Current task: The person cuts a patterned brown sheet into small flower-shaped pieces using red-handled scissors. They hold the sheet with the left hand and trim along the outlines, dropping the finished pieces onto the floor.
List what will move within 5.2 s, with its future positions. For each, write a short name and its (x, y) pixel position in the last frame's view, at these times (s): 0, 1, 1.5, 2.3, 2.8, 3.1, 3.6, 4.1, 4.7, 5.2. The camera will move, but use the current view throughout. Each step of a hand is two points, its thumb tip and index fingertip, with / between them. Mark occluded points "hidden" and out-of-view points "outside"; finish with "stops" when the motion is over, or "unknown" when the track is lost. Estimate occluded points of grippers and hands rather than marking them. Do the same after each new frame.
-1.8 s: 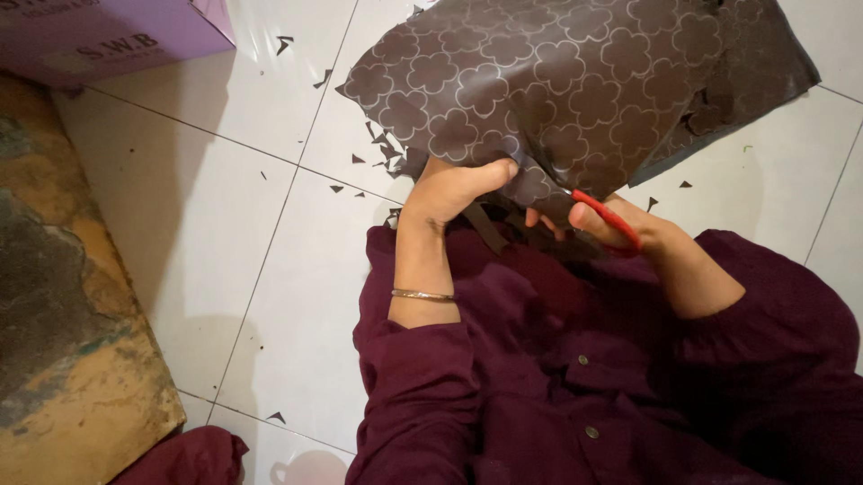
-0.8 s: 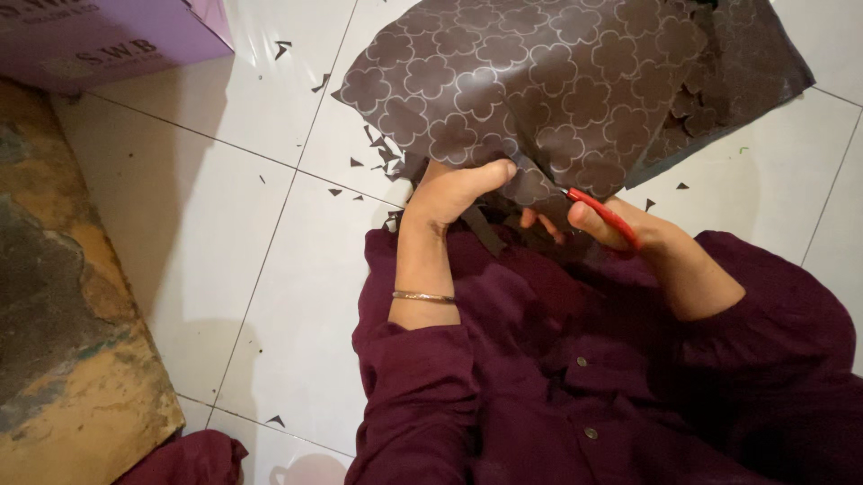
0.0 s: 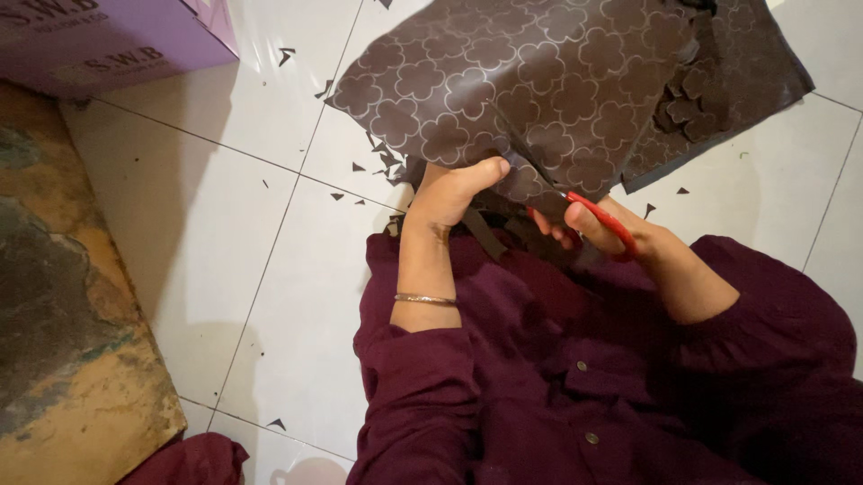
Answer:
red-handled scissors: (564, 193) (577, 167) (712, 147) (636, 189) (623, 204) (605, 202) (578, 200) (567, 198) stops
brown flower-patterned sheet: (512, 92) (515, 62) (443, 51) (507, 84) (501, 95) (512, 103) (522, 104) (516, 101) (517, 105) (533, 113)
left hand: (494, 163)/(493, 124) (493, 130)/(495, 104) (460, 101)/(451, 81) (512, 141)/(503, 112) (512, 153)/(511, 132) (515, 161)/(514, 135) (515, 164)/(509, 132) (504, 164)/(499, 131) (497, 169)/(493, 136) (504, 174)/(500, 130)
right hand: (570, 201)/(536, 219) (580, 191)/(537, 201) (761, 172)/(668, 194) (652, 201)/(639, 233) (642, 212)/(634, 250) (618, 228)/(609, 242) (594, 221)/(587, 235) (576, 215)/(572, 232) (579, 212)/(578, 233) (585, 214)/(583, 230)

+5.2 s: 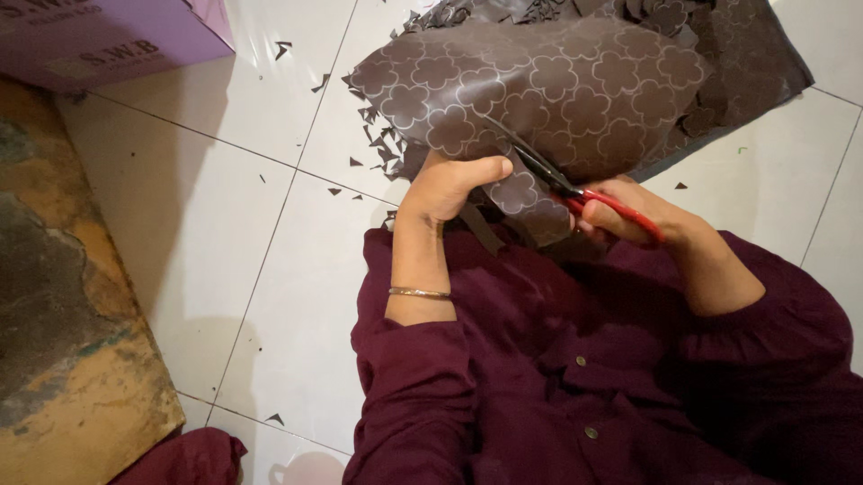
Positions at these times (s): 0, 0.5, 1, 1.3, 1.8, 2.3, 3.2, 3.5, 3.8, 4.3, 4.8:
red-handled scissors: (572, 191) (582, 186) (586, 177) (590, 171) (596, 166) (596, 158) (595, 167) (593, 167) (588, 173) (606, 174) (601, 165)
brown flower-patterned sheet: (533, 105) (549, 90) (558, 80) (504, 89) (519, 69) (522, 55) (562, 59) (566, 58) (556, 68) (581, 66) (563, 53)
left hand: (501, 167)/(499, 122) (509, 162)/(513, 136) (519, 157)/(519, 121) (507, 128)/(489, 74) (512, 116)/(501, 80) (523, 108)/(496, 65) (526, 125)/(511, 85) (521, 129)/(505, 83) (528, 136)/(513, 89) (557, 144)/(540, 97) (563, 141)/(551, 106)
right hand: (584, 211)/(581, 227) (595, 205)/(586, 221) (600, 190)/(588, 208) (598, 190)/(606, 210) (602, 189)/(614, 207) (598, 184)/(611, 194) (619, 181)/(584, 194) (616, 178)/(579, 199) (618, 184)/(599, 210) (634, 181)/(611, 209) (629, 173)/(611, 203)

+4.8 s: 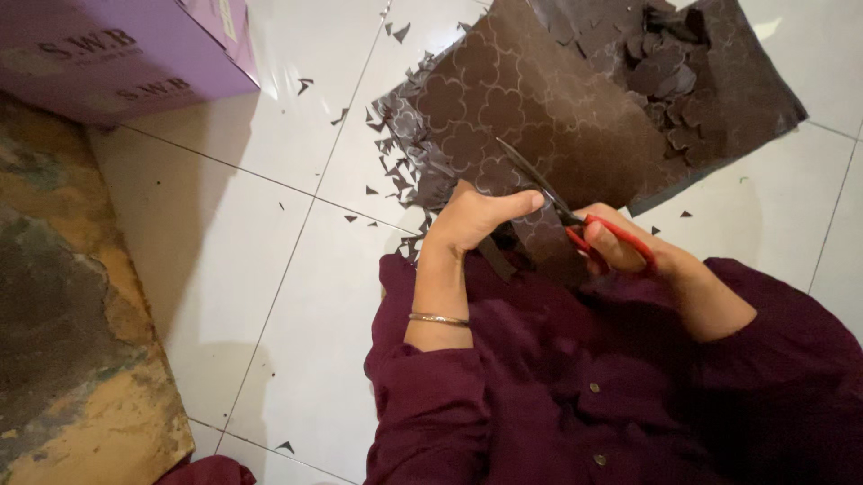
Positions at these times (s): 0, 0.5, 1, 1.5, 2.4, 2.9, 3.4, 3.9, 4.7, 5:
red-handled scissors: (574, 220) (567, 227) (583, 230) (576, 234) (572, 230) (563, 231) (562, 231) (552, 228) (561, 260) (596, 331)
brown flower-patterned sheet: (537, 121) (541, 125) (520, 129) (504, 139) (507, 145) (508, 145) (490, 158) (488, 159) (521, 160) (533, 216)
left hand: (536, 200)/(527, 166) (523, 196)/(508, 148) (511, 191)/(503, 154) (509, 194)/(497, 152) (506, 203)/(497, 161) (503, 207)/(503, 173) (486, 197)/(481, 162) (483, 181)/(489, 161) (459, 175)/(496, 166) (487, 237)/(491, 207)
right hand: (597, 231)/(587, 254) (583, 244)/(567, 251) (593, 247)/(563, 259) (589, 248)/(558, 259) (582, 246)/(560, 252) (586, 248)/(572, 264) (573, 253)/(581, 257) (559, 242)/(569, 263) (556, 274)/(569, 282) (616, 362)/(605, 356)

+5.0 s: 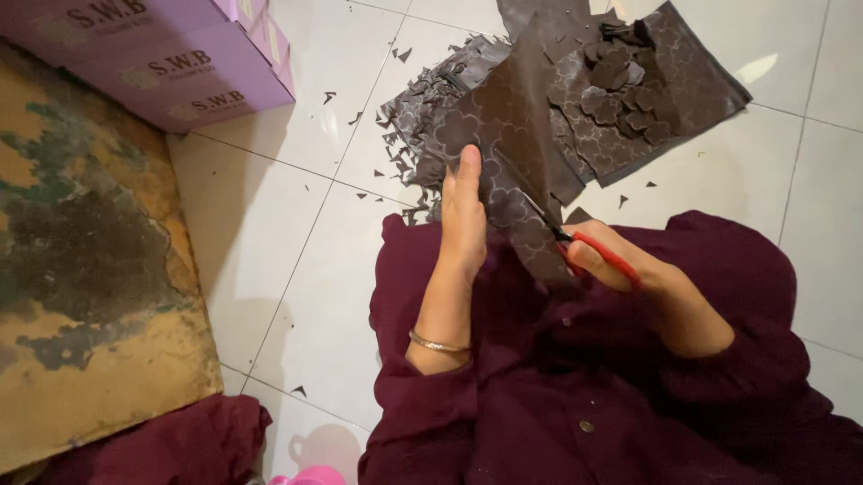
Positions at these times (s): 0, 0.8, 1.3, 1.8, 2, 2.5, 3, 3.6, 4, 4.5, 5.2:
red-handled scissors: (562, 236) (643, 342) (667, 391) (672, 441) (672, 441) (616, 312) (560, 198) (520, 166) (517, 163) (521, 163) (505, 130)
brown flower-patterned sheet: (504, 141) (641, 206) (676, 269) (657, 333) (659, 333) (600, 203) (551, 60) (529, 65) (517, 61) (512, 61) (483, 28)
left hand: (465, 149)/(475, 146) (565, 240)/(605, 218) (580, 298)/(615, 270) (580, 355)/(615, 308) (576, 354)/(616, 310) (517, 230)/(554, 209) (472, 87)/(508, 90) (461, 88)/(488, 80) (458, 93)/(484, 91) (463, 96)/(487, 99) (434, 64)/(461, 56)
right hand: (575, 248)/(577, 267) (687, 385)/(639, 381) (696, 440)/(640, 408) outside/(625, 441) outside/(632, 440) (618, 346)/(614, 345) (552, 207)/(573, 234) (506, 169)/(520, 194) (505, 169)/(522, 191) (509, 172)/(520, 190) (490, 131)/(516, 156)

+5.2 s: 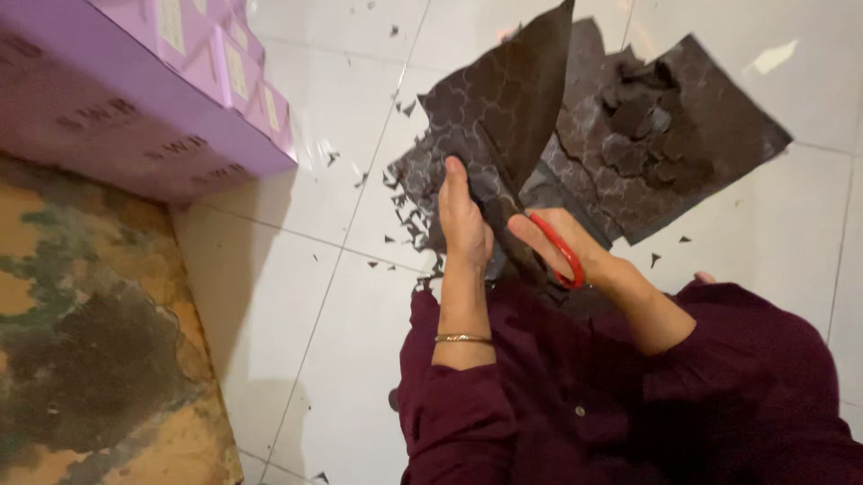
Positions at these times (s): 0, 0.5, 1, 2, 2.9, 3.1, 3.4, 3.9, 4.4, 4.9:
red-handled scissors: (527, 217) (535, 209) (544, 214) (555, 226) (553, 225) (552, 227) (553, 224) (555, 222) (548, 213) (552, 211)
brown flower-patterned sheet: (499, 119) (482, 133) (493, 133) (494, 140) (502, 135) (500, 134) (503, 134) (504, 135) (490, 137) (493, 136)
left hand: (448, 161)/(475, 143) (457, 157)/(481, 162) (471, 164)/(490, 189) (483, 183)/(503, 167) (488, 185)/(507, 171) (486, 182)/(507, 172) (492, 183)/(510, 170) (491, 184)/(510, 170) (488, 172)/(489, 155) (474, 158)/(495, 166)
right hand: (512, 221)/(541, 241) (529, 217)/(546, 241) (536, 224)/(560, 240) (561, 242)/(544, 251) (552, 235)/(555, 250) (547, 234)/(552, 250) (548, 229)/(541, 242) (549, 230)/(552, 242) (540, 230)/(555, 242) (553, 225)/(568, 241)

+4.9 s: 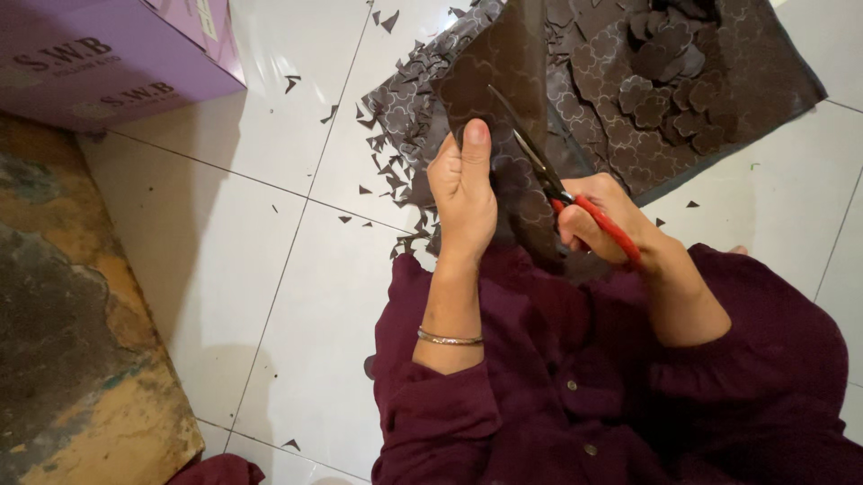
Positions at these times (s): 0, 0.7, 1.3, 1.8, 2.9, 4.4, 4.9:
red-handled scissors: (560, 193) (566, 191) (563, 182) (558, 183) (564, 187) (534, 206) (533, 206)
brown flower-patterned sheet: (502, 97) (509, 96) (512, 85) (524, 71) (525, 80) (498, 101) (500, 102)
left hand: (476, 127)/(499, 137) (483, 122)/(505, 137) (495, 118)/(516, 116) (500, 122)/(523, 136) (504, 128)/(509, 111) (467, 129)/(487, 120) (468, 132)/(491, 131)
right hand: (560, 211)/(574, 228) (574, 220)/(558, 227) (559, 210)/(553, 210) (558, 193)/(554, 216) (581, 196)/(556, 226) (524, 225)/(536, 234) (532, 214)/(527, 238)

